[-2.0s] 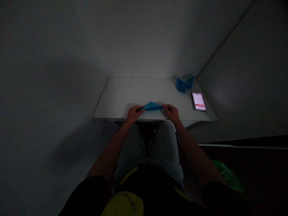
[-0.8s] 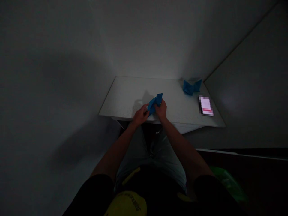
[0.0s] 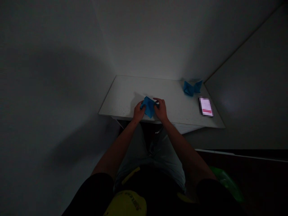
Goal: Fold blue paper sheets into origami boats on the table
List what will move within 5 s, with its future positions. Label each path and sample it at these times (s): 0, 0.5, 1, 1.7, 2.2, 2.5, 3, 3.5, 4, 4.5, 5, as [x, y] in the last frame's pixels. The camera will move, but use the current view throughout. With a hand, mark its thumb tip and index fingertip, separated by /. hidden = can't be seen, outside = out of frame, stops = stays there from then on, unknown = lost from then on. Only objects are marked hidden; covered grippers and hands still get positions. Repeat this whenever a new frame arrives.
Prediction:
blue origami paper sheet: [149, 107] [153, 109] [154, 112] [154, 115] [159, 110] [162, 112] [159, 105] [161, 107] [159, 109] stops
left hand: [145, 105]/[146, 101] [149, 114]/[151, 109] [152, 113]/[152, 113] [152, 122]/[154, 113] [154, 110]/[155, 107] [158, 113]/[159, 110] [157, 110]/[156, 108] [160, 116]/[159, 109] [159, 115]/[158, 108] [156, 112]/[156, 103] [153, 109]/[156, 107]
right hand: [155, 105]/[153, 99] [160, 113]/[157, 109] [159, 115]/[158, 110] [157, 121]/[155, 112] [165, 111]/[164, 108] [168, 110]/[168, 109] [160, 109]/[162, 105] [157, 111]/[157, 107] [158, 112]/[157, 106] [160, 111]/[159, 106] [164, 110]/[161, 107]

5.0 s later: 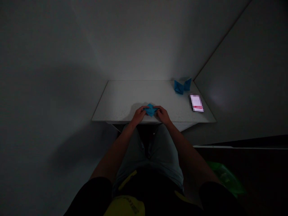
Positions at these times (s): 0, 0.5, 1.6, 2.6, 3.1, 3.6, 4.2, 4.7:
blue origami paper sheet: [151, 110] [151, 112] [151, 109] [167, 98] [188, 94] [186, 97] stops
blue origami paper sheet: [179, 88] [179, 88] [179, 88] [179, 88] [179, 88] [179, 88] [179, 86] [150, 101]
left hand: [146, 111]/[149, 108] [149, 109]/[149, 110] [146, 106]/[144, 110] [139, 104]/[142, 106] [142, 106]/[143, 109] [145, 106]/[144, 109] [146, 107]/[145, 110] [146, 106]/[142, 102]
right hand: [156, 110]/[153, 108] [153, 109]/[154, 110] [158, 106]/[160, 108] [175, 109]/[171, 107] [189, 101]/[187, 102] [183, 99]/[186, 95] [180, 90]/[178, 92] [161, 106]/[160, 107]

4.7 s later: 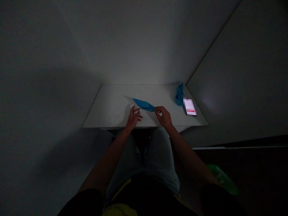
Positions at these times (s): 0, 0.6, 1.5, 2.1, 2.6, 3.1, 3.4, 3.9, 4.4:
blue origami paper sheet: [144, 106] [143, 119] [142, 119] [140, 118] [142, 115] [141, 114] [145, 114] stops
left hand: [140, 111]/[137, 107] [142, 111]/[142, 110] [139, 112]/[139, 111] [137, 107]/[137, 109] [144, 112]/[138, 108] [136, 108]/[137, 111] [141, 109]/[141, 112] [142, 111]/[142, 113] [130, 108]/[131, 110]
right hand: [155, 111]/[154, 111] [143, 117]/[143, 114] [143, 116]/[142, 113] [143, 118]/[141, 115] [146, 115]/[143, 111] [147, 114]/[143, 111] [144, 112]/[145, 110] [147, 109]/[147, 111] [159, 107]/[159, 112]

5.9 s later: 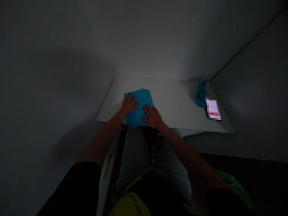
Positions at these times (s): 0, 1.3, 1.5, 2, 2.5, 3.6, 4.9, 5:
blue origami paper sheet: [201, 101] [201, 101] [201, 101] [174, 105] [161, 114] [160, 114] [167, 113] [165, 113]
blue origami paper sheet: [139, 107] [122, 102] [120, 103] stops
left hand: [139, 103]/[136, 95] [122, 106]/[121, 99] [123, 108]/[123, 103] [151, 109]/[149, 103] [155, 110]/[155, 104] [155, 103]/[156, 106] [160, 107]/[160, 111] [156, 106]/[156, 109]
right hand: [142, 116]/[143, 107] [177, 107]/[179, 100] [195, 104]/[199, 100] [174, 114]/[172, 112] [163, 115]/[161, 114] [164, 114]/[161, 112] [170, 106]/[169, 109] [172, 106]/[172, 110]

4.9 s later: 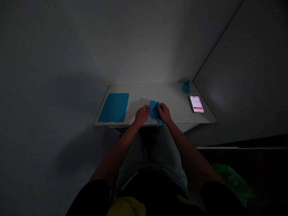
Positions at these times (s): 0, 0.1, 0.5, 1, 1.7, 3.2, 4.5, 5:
blue origami paper sheet: [155, 112] [153, 112] [152, 112] [152, 111] [155, 109] [118, 107] [115, 109] [115, 109]
blue origami paper sheet: [186, 87] [186, 87] [186, 87] [186, 87] [186, 87] [186, 87] [186, 86] [177, 89]
left hand: [149, 107]/[150, 111] [146, 107]/[147, 110] [138, 104]/[139, 107] [138, 99]/[137, 101] [153, 113]/[151, 104] [109, 109]/[105, 106] [151, 117]/[147, 109] [152, 117]/[147, 109]
right hand: [157, 106]/[158, 108] [158, 105]/[159, 108] [167, 103]/[168, 108] [174, 104]/[175, 110] [163, 112]/[163, 107] [156, 111]/[157, 108] [182, 92]/[187, 87] [174, 95]/[174, 93]

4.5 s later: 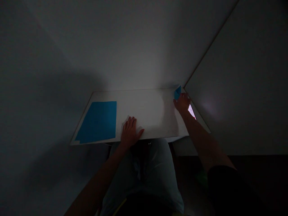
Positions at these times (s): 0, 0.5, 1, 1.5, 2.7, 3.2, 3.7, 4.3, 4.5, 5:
blue origami paper sheet: [178, 93] [169, 96] [136, 121] [136, 126] [137, 130] [136, 127] [140, 126] [138, 127] [139, 127] [146, 134]
left hand: [142, 129]/[137, 119] [143, 129]/[137, 119] [133, 121]/[132, 116] [133, 121]/[134, 120] [135, 121]/[134, 122] [130, 114]/[131, 116] [139, 122]/[136, 118] [132, 116]/[132, 119] [133, 116]/[134, 118] [140, 124]/[139, 125]
right hand: [174, 99]/[178, 94] [166, 102]/[165, 100] [143, 132]/[138, 129] [143, 135]/[140, 128] [142, 125]/[144, 126] [144, 123]/[144, 122] [146, 122]/[146, 118] [146, 122]/[145, 119] [146, 122]/[145, 121] [143, 121]/[145, 121]

